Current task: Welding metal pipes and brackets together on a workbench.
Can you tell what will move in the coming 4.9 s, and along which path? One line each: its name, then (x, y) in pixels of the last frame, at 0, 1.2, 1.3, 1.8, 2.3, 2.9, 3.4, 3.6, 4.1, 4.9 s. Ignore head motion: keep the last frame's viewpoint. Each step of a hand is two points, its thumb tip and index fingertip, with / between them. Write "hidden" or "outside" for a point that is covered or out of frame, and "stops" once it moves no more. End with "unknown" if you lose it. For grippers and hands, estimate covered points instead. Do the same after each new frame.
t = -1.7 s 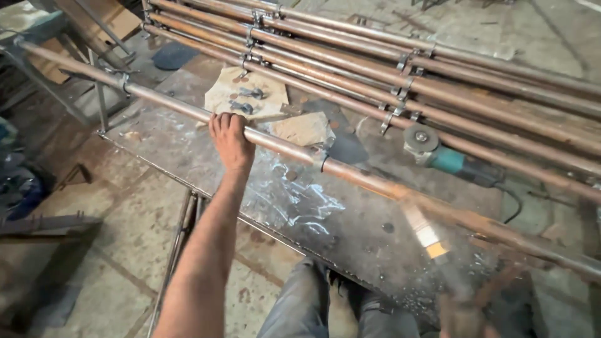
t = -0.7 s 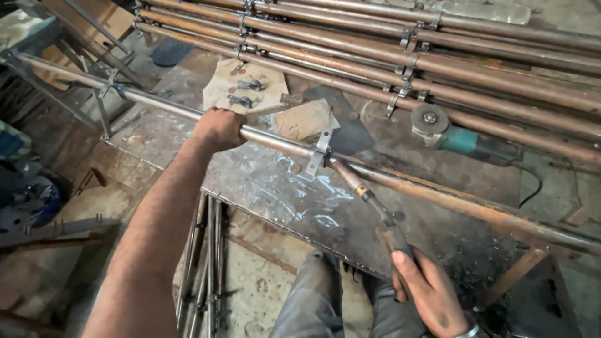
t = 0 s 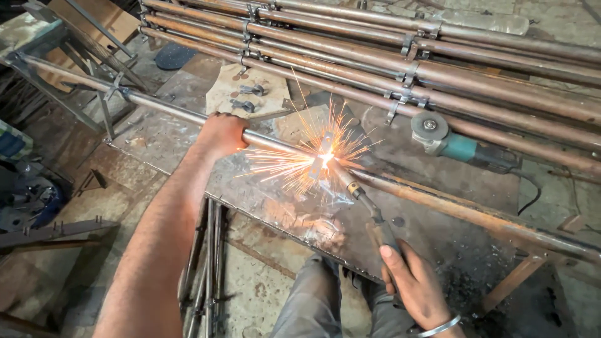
long metal pipe with brackets: (282, 146) (292, 147) (293, 147) (297, 148) (296, 148) (296, 151) (292, 146) (289, 147) stops
MIG welding torch: (378, 223) (388, 208) (390, 205) (395, 194) (393, 195) (403, 208) (392, 232) (387, 228) (375, 228) (371, 229)
left hand: (244, 141)/(244, 137) (248, 142)/(249, 135) (248, 142)/(249, 135) (249, 142)/(249, 136) (248, 141)/(247, 135) (249, 146)/(248, 135) (243, 130)/(242, 128) stops
right hand: (386, 248)/(381, 257) (395, 232)/(408, 251) (398, 229)/(412, 250) (406, 216)/(428, 248) (401, 217)/(418, 238) (407, 229)/(414, 250) (402, 260)/(407, 261) (396, 261)/(399, 261) (381, 260)/(393, 263) (377, 259)/(390, 255)

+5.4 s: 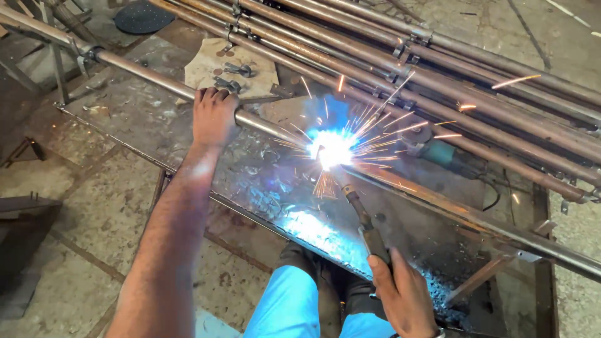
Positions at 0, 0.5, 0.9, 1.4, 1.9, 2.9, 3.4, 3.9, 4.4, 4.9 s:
right hand: (373, 260)/(381, 265) (374, 259)/(379, 261) (371, 259)/(383, 250) (367, 261)/(385, 249) (365, 262)/(380, 251) (361, 262)/(375, 248) stops

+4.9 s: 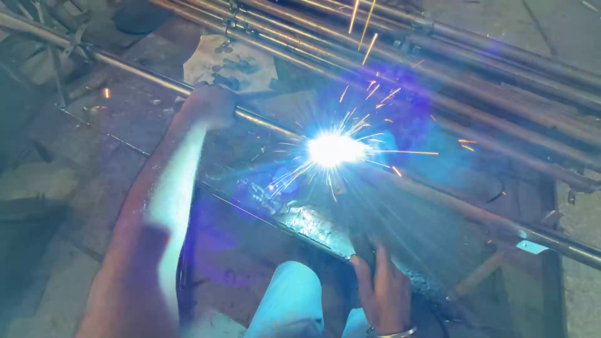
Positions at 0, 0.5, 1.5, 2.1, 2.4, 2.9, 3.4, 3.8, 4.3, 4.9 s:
long metal pipe with brackets: (286, 131) (291, 134) (415, 207) (476, 240) (474, 238) (472, 238) (472, 236) (470, 236) (467, 235) (464, 233)
MIG welding torch: (359, 231) (362, 232) outside outside outside outside outside outside outside outside
left hand: (230, 119)/(233, 109) (234, 119)/(239, 113) (341, 192)/(361, 162) (457, 229)/(455, 223) (453, 242)/(453, 225) (450, 244)/(452, 225) (450, 244)/(449, 224) (451, 241)/(447, 223) (451, 236)/(444, 223) (449, 233)/(443, 220)
right hand: (356, 259)/(374, 242) (366, 259)/(381, 244) outside outside outside outside outside outside outside outside

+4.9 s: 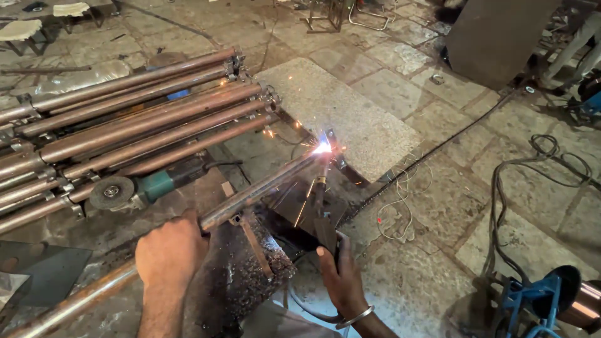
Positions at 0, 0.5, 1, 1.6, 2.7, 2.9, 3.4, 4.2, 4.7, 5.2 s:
MIG welding torch: (322, 223) (328, 227) (329, 223) (327, 223) (331, 223) (332, 223) (333, 224) (340, 225) stops
left hand: (200, 232)/(189, 228) (199, 243)/(187, 228) (199, 239)/(189, 230) (200, 241)/(187, 231) (196, 240)/(183, 231) stops
right hand: (321, 248)/(330, 233) (327, 257)/(331, 240) (327, 251)/(331, 235) (325, 250)/(328, 237) (333, 252)/(332, 238) (333, 251)/(331, 239) (337, 251)/(331, 239) (344, 254)/(340, 243) (341, 248)/(337, 241) (340, 250)/(336, 242)

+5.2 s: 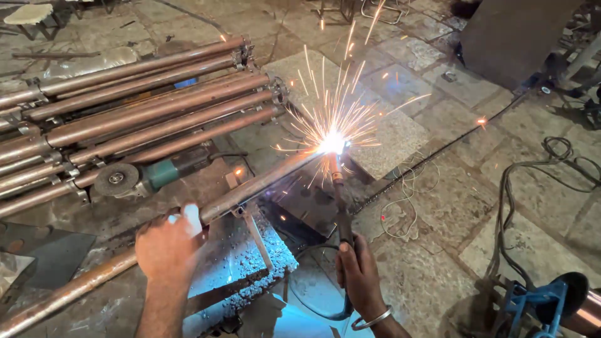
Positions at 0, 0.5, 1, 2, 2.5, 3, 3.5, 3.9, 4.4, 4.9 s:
long metal pipe with brackets: (210, 211) (209, 211) (208, 212) (206, 215) (204, 216) (200, 219) (197, 219) stops
left hand: (199, 231)/(186, 221) (202, 229)/(187, 214) (200, 231)/(187, 225) (193, 230)/(186, 226) (195, 232)/(184, 228) (199, 233)/(184, 227) (197, 236)/(181, 225) (194, 238)/(176, 232) (184, 233)/(173, 224) (177, 229)/(171, 226)
right hand: (344, 244)/(340, 236) (337, 246)/(336, 235) (335, 246)/(335, 237) (336, 245)/(335, 234) (336, 247)/(335, 234) (338, 247)/(334, 236) (337, 248)/(336, 235) (337, 249)/(332, 238) (353, 254)/(346, 243) (337, 253)/(338, 240)

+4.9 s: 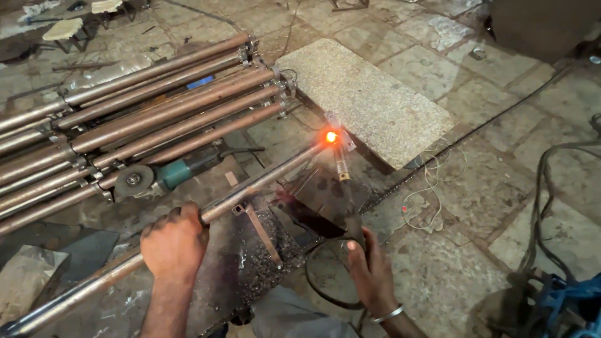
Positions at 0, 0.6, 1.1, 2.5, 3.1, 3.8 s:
left hand: (195, 223)/(189, 220) (201, 226)/(191, 222) (197, 221)/(191, 222) (203, 229)/(189, 220) (197, 223)/(187, 223) (200, 235)/(186, 221)
right hand: (352, 244)/(354, 231) (342, 237)/(347, 228) (342, 235)/(345, 231) (342, 238)/(344, 239) (343, 239)/(343, 235) (344, 241)/(342, 241)

